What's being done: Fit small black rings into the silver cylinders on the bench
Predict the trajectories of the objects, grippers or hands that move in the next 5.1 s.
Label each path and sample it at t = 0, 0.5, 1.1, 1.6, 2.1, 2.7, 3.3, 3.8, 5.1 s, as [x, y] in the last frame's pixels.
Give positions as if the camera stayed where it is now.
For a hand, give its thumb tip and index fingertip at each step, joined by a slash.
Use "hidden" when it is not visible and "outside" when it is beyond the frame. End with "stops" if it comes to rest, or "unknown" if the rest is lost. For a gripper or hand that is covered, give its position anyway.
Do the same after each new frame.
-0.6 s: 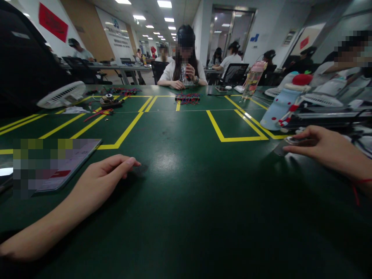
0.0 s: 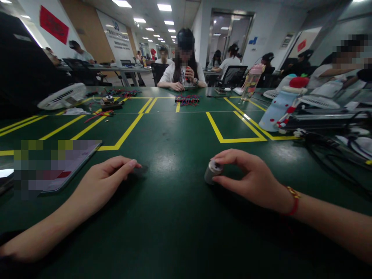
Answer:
silver cylinder: [212, 171] [206, 175] [209, 175] [279, 149] [279, 150] [279, 150] [279, 150] [279, 150] [242, 158]
small black ring: [217, 164] [207, 170] [198, 184] [197, 185] [196, 184] hidden hidden hidden hidden
left hand: [138, 163]/[140, 167] [203, 170]/[206, 169] [198, 184]/[199, 183] [128, 160]/[129, 163] [131, 165]/[132, 165] [133, 167]/[134, 168] stops
right hand: [221, 180]/[220, 166] [207, 190]/[209, 158] [210, 186]/[206, 167] [272, 151]/[280, 140] [201, 191]/[198, 181] [286, 142]/[287, 140] [289, 141]/[291, 141] [285, 141]/[290, 141] [250, 161]/[249, 147]

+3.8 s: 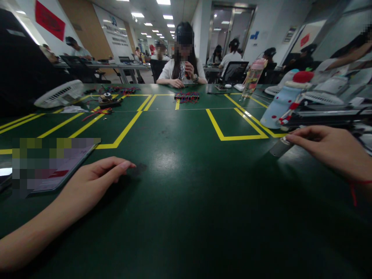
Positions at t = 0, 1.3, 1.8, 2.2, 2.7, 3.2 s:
silver cylinder: [281, 147] [243, 156] [204, 172] [209, 173] [230, 157] hidden
small black ring: hidden hidden [204, 167] [200, 172] [197, 183] [197, 183]
left hand: [130, 166]/[131, 168] [132, 167]/[133, 168] [174, 167]/[178, 165] [199, 171]/[201, 171] [175, 172]/[173, 163] [139, 160]/[136, 162]
right hand: [288, 138]/[292, 138] [251, 158]/[251, 144] [205, 185]/[204, 163] [208, 185]/[207, 165] [231, 165]/[232, 149] [244, 159]/[248, 138]

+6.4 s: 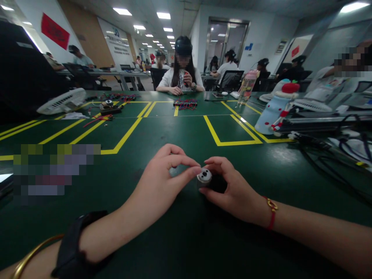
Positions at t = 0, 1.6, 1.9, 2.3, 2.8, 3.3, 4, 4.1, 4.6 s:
silver cylinder: [204, 177] [271, 150] [271, 150] [271, 150] [271, 150] [271, 150] [237, 157] [213, 173] [201, 178]
small black ring: [201, 167] hidden hidden hidden hidden hidden hidden [219, 165] [203, 173]
left hand: [199, 171]/[200, 171] [138, 167]/[138, 174] [138, 168]/[137, 173] [138, 168]/[137, 174] [138, 169]/[137, 174] [136, 170]/[136, 174] [137, 172]/[137, 175] [137, 172]/[137, 174] [194, 173]/[198, 170]
right hand: [205, 192]/[205, 163] [257, 145]/[256, 143] [280, 142]/[282, 141] [283, 143]/[285, 142] [281, 143]/[284, 142] [280, 144]/[282, 143] [244, 160]/[244, 149] [223, 176]/[220, 164] [204, 194]/[202, 165]

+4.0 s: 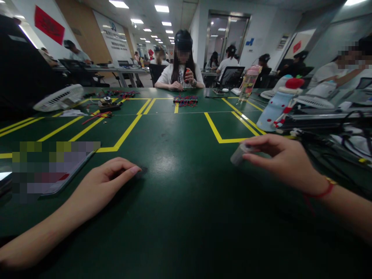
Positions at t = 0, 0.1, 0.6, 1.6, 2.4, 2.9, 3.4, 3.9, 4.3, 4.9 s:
silver cylinder: [240, 154] [217, 170] [204, 176] [272, 148] [273, 148] [273, 148] [273, 148] [232, 164] [204, 179] [206, 180]
small black ring: hidden [221, 162] [204, 171] [197, 186] [197, 186] [197, 186] [197, 186] [238, 156] [205, 174] [194, 187]
left hand: [138, 170]/[138, 172] [138, 170]/[138, 172] [197, 170]/[201, 167] [132, 163]/[132, 165] [133, 165]/[134, 169] [131, 165]/[132, 170] [130, 166]/[132, 169] [133, 166]/[134, 169] [160, 175]/[162, 170] [193, 186]/[195, 185]
right hand: [247, 158]/[247, 146] [226, 174]/[223, 161] [207, 192]/[204, 163] [264, 153]/[272, 141] [267, 141]/[267, 139] [283, 140]/[283, 138] [283, 143]/[281, 137] [238, 169]/[236, 154] [210, 191]/[204, 169] [210, 192]/[203, 169]

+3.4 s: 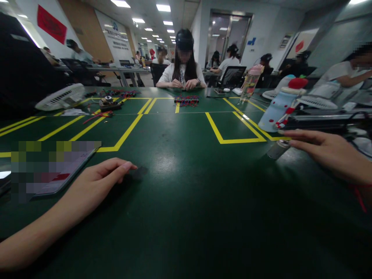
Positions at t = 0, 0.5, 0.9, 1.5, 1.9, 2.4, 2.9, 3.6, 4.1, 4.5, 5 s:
silver cylinder: [278, 150] [234, 165] [206, 181] [208, 181] [229, 165] [280, 148] stops
small black ring: [284, 141] [240, 157] [207, 175] [196, 189] stops
left hand: [131, 166]/[133, 169] [134, 166]/[135, 169] [161, 176]/[163, 171] [194, 188]/[196, 187] [175, 177]/[177, 171] [140, 165]/[142, 168] [145, 168]/[145, 174] [143, 170]/[145, 176] stops
right hand: [287, 144]/[284, 138] [241, 170]/[239, 155] [212, 193]/[206, 170] [211, 194]/[205, 170] [233, 174]/[230, 154] [256, 162]/[259, 143] [252, 153]/[249, 148] [289, 140]/[291, 139] stops

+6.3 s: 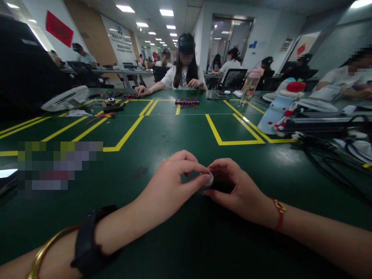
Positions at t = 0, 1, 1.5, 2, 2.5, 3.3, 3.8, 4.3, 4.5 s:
silver cylinder: [208, 181] [279, 149] [280, 150] [280, 150] [280, 150] [280, 150] [278, 150] [198, 178] [197, 180]
small black ring: [195, 189] [195, 189] hidden hidden hidden hidden hidden [200, 174] [199, 176]
left hand: [209, 175]/[212, 173] [138, 162]/[138, 160] [139, 163]/[138, 162] [141, 166]/[141, 164] [140, 166]/[140, 165] [140, 167]/[140, 167] [141, 167]/[142, 168] [142, 168]/[143, 169] [156, 172]/[158, 168]
right hand: [209, 195]/[209, 170] [275, 152]/[282, 142] [200, 191]/[197, 184] unknown

